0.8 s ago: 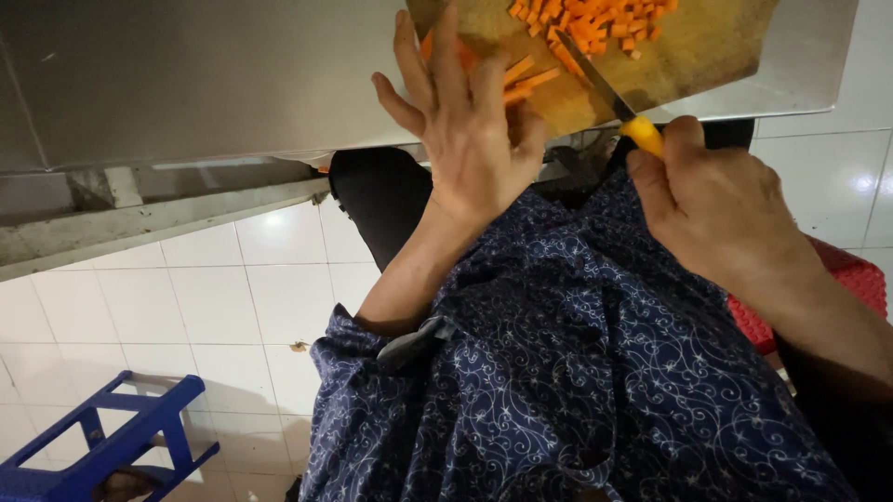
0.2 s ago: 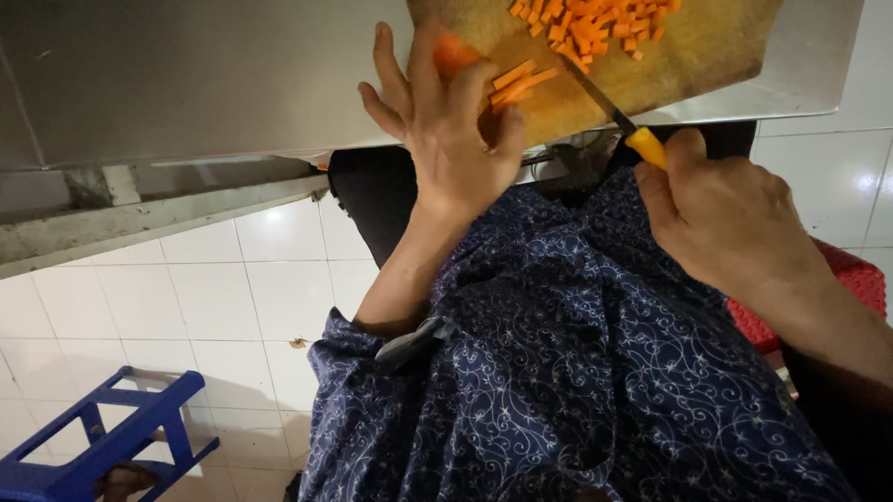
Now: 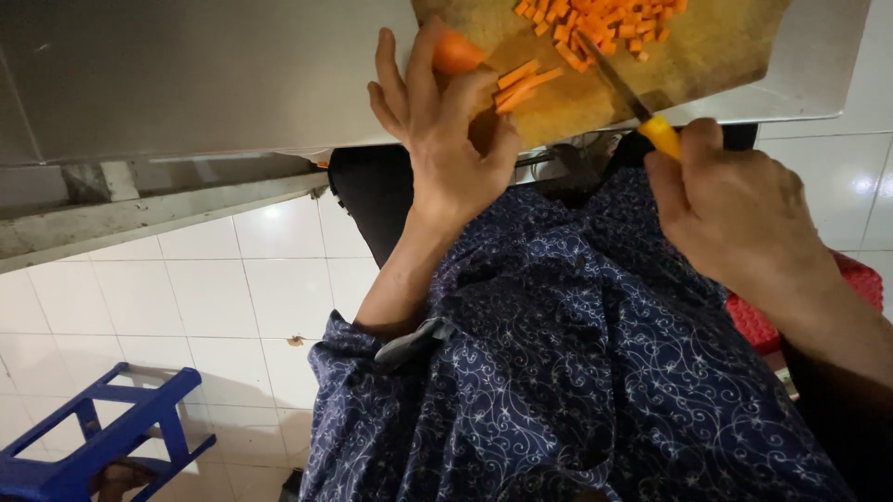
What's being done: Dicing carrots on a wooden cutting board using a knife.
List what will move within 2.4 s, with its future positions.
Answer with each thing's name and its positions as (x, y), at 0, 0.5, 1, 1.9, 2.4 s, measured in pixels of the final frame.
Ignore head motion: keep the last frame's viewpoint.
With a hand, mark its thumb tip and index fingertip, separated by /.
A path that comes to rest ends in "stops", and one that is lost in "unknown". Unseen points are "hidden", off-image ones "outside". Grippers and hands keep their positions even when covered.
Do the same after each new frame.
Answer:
knife with yellow handle: (642, 113) (604, 116) (606, 117) (612, 111) (624, 116)
left hand: (505, 123)/(496, 92) (504, 111)/(501, 92) (517, 115)/(491, 102) (523, 112)/(502, 77) (509, 116)/(494, 94)
right hand: (652, 164)/(689, 166) (617, 158)/(652, 160) (614, 159)/(650, 162) (622, 159)/(660, 164) (633, 167)/(672, 170)

